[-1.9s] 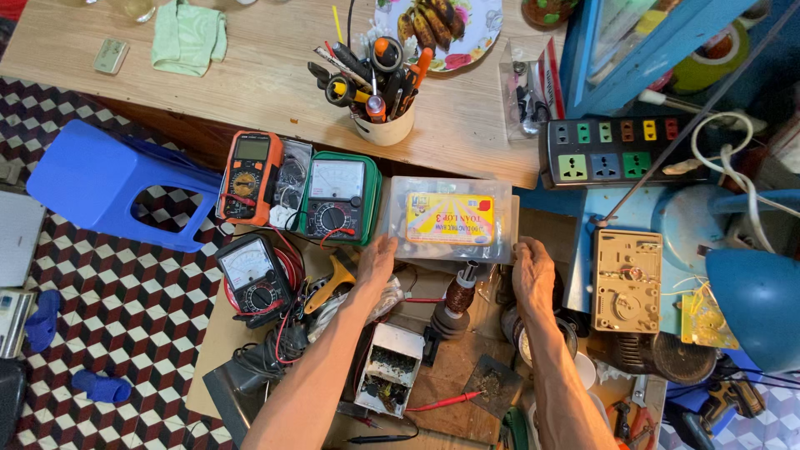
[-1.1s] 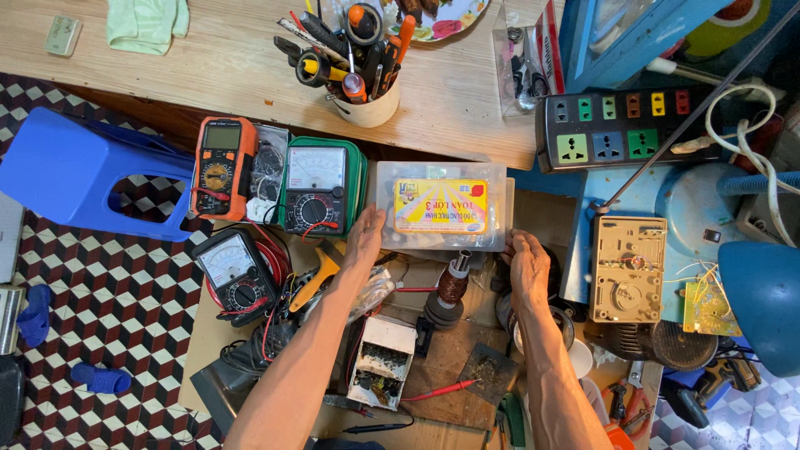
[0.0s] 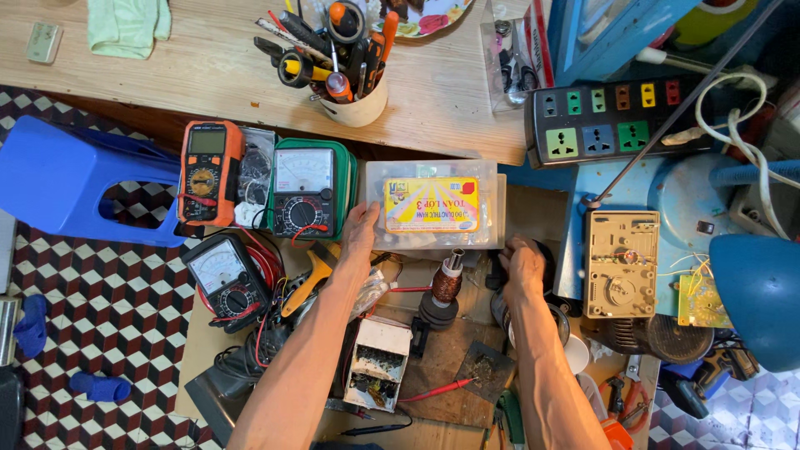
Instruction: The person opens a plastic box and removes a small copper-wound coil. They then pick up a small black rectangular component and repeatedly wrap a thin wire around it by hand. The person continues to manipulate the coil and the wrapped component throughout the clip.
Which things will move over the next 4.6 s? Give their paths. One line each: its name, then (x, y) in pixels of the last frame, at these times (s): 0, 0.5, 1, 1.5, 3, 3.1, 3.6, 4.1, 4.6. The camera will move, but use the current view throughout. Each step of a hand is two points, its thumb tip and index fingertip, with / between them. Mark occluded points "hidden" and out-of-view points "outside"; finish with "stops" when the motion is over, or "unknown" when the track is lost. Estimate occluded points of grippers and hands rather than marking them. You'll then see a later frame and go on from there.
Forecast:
clear plastic box with yellow label: (431, 204) (427, 205) (425, 204) (427, 183) (261, 260) (267, 264) (362, 241) (427, 189) (430, 215)
yellow plastic kit box: (501, 209) (499, 208) (499, 207) (471, 230) (448, 201) (451, 199) (473, 151) (499, 143) (467, 156)
left hand: (379, 195)/(374, 194) (378, 197)/(376, 194) (375, 198)/(373, 192) (368, 186)/(366, 168) (184, 296)/(179, 274) (193, 299)/(186, 276) (306, 268)/(289, 243) (390, 180)/(379, 161) (375, 200)/(366, 190)
right hand: (515, 233)/(511, 225) (496, 229)/(486, 222) (496, 224)/(488, 220) (497, 223)/(495, 221) (511, 199)/(505, 187) (515, 203)/(513, 186) (541, 191)/(572, 160) (603, 204)/(621, 165) (562, 192)/(560, 167)

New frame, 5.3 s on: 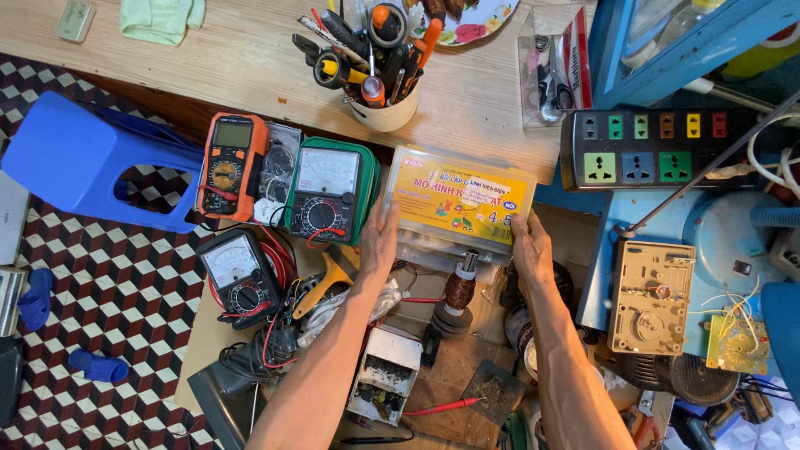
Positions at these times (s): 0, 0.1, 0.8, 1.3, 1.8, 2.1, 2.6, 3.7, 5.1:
left hand: (399, 199)/(385, 185) (402, 206)/(392, 198) (393, 253)/(376, 232) (269, 286)/(293, 308) (298, 424)/(297, 393) (292, 448)/(294, 446) outside/(318, 443) outside/(324, 446) (346, 412)/(347, 403)
right hand: (514, 211)/(518, 204) (518, 214)/(517, 203) (537, 347)/(539, 331) outside (493, 445)/(501, 433) (501, 447)/outside outside/(500, 441) outside/(499, 433) (488, 377)/(515, 355)

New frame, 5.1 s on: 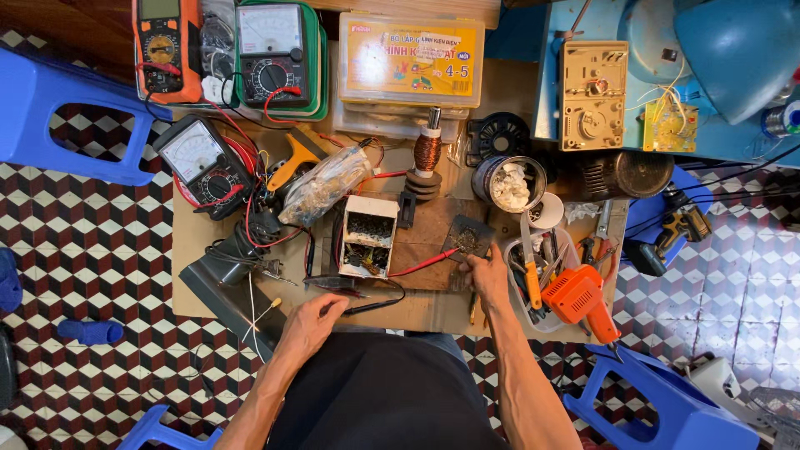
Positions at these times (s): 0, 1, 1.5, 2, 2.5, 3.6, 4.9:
clear plastic bag of parts: (326, 185) (326, 185) (326, 185) (326, 185) (326, 185) (352, 173) (310, 207)
orange soldering gun: (579, 297) (579, 297) (567, 293) (563, 294) (578, 297) stops
left hand: (343, 301)/(342, 297) (322, 286)/(319, 283) (312, 341)/(308, 346) (301, 358)/(294, 364) (341, 370)/(336, 371) (379, 164)/(368, 146) (316, 200)/(298, 175)
right hand: (468, 253)/(490, 233) (521, 336)/(514, 337) (542, 312)/(560, 279) (556, 297)/(547, 290) (621, 264)/(612, 260) (456, 307)/(461, 298) (453, 335)/(460, 326)

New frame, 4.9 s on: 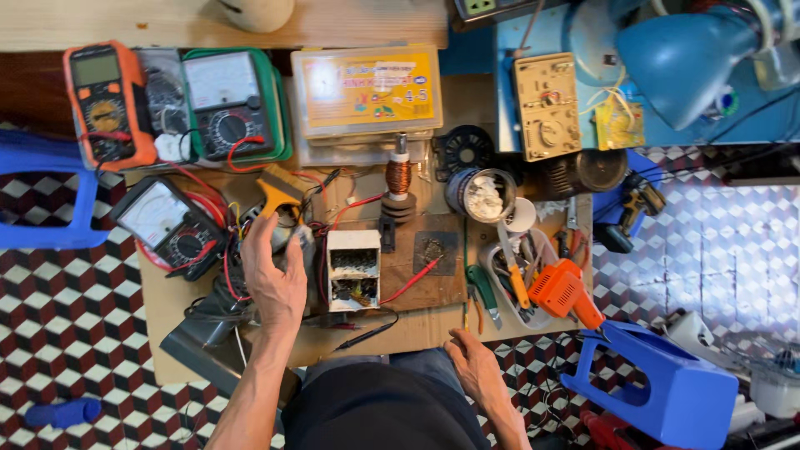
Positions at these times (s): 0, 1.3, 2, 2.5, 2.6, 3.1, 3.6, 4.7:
clear plastic bag of parts: (290, 250) (295, 267) stops
orange soldering gun: (561, 290) (527, 277) (608, 325) (598, 330) (599, 326) (560, 310) (586, 294) (540, 306)
clear plastic tub of hand tools: (524, 275) (536, 279) (529, 281) (533, 299) (537, 298) (534, 289) stops
left hand: (295, 239)/(272, 217) (478, 259)/(458, 246) (459, 300)/(445, 271) (439, 307)/(448, 278) (446, 302)/(450, 275) (447, 316)/(423, 303) (445, 311)/(424, 300) (454, 269)/(433, 250)
right hand: (451, 344)/(455, 333) (527, 298)/(538, 261) (591, 361)/(630, 332) (587, 367)/(620, 335) (588, 364)/(622, 331) (567, 331)/(576, 282) (589, 319)/(607, 274) (545, 319)/(550, 275)

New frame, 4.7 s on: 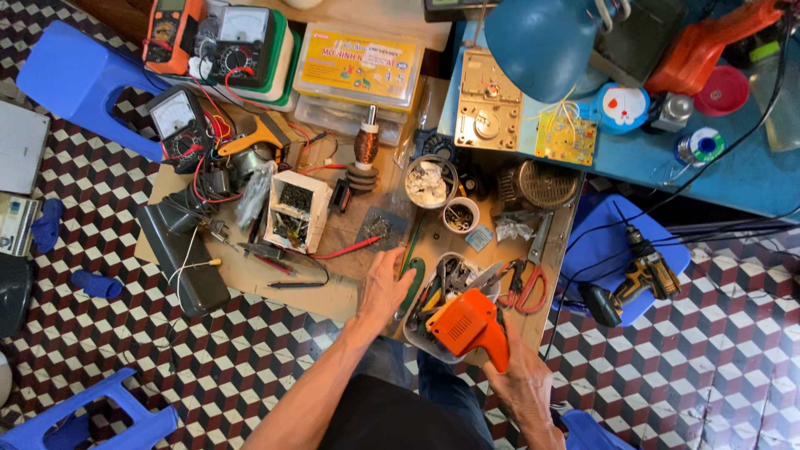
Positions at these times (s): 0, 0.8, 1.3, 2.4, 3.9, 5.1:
orange soldering gun: (466, 324) (470, 358) (459, 326) stops
open tin can with white contents: (430, 181) (395, 172) (387, 174) (428, 194) (435, 181) (435, 181)
blue and grey marker pen: hidden (445, 185) (445, 185) (432, 293) (364, 170) (358, 96)
left hand: (416, 272)/(404, 248) (412, 213)/(376, 155) (406, 217)/(377, 153) (433, 235)/(430, 169) (342, 207)/(353, 211) (350, 148)/(342, 147)
right hand: (492, 362)/(509, 314) (486, 385)/(519, 346) (474, 300)/(483, 292) (412, 328)/(410, 332) (381, 174)/(378, 185) (351, 97)/(357, 99)

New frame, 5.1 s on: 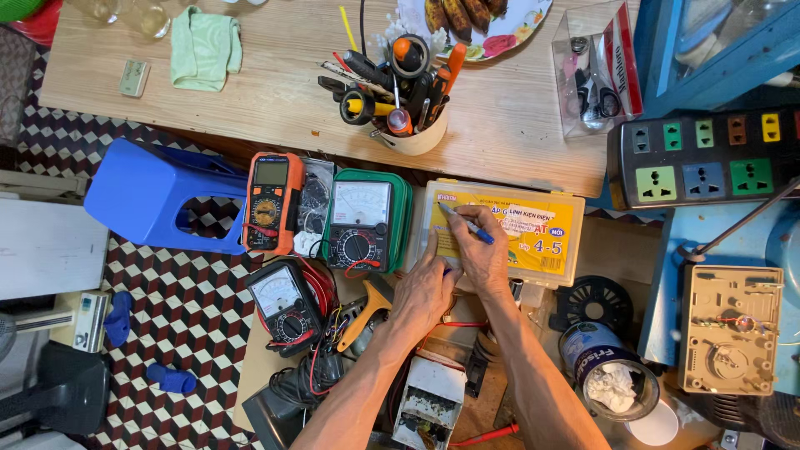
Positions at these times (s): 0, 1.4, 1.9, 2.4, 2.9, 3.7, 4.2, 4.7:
blue and grey marker pen: (466, 222) (462, 223) (557, 324) (568, 422) outside (600, 411) (581, 422) (581, 422)
left hand: (453, 273)/(441, 269) (455, 273)/(443, 269) (467, 300)/(464, 282) (512, 403)/(508, 375) (532, 449)/(529, 423) (455, 443)/(451, 442) (442, 368)/(439, 357) (452, 296)/(450, 288)
right hand: (453, 219)/(457, 215) (451, 218)/(456, 212) (533, 312)/(536, 300) (555, 379)/(551, 370) (552, 425)/(550, 413) (587, 381)/(604, 384) (543, 448)/(557, 431) (517, 442)/(526, 428)

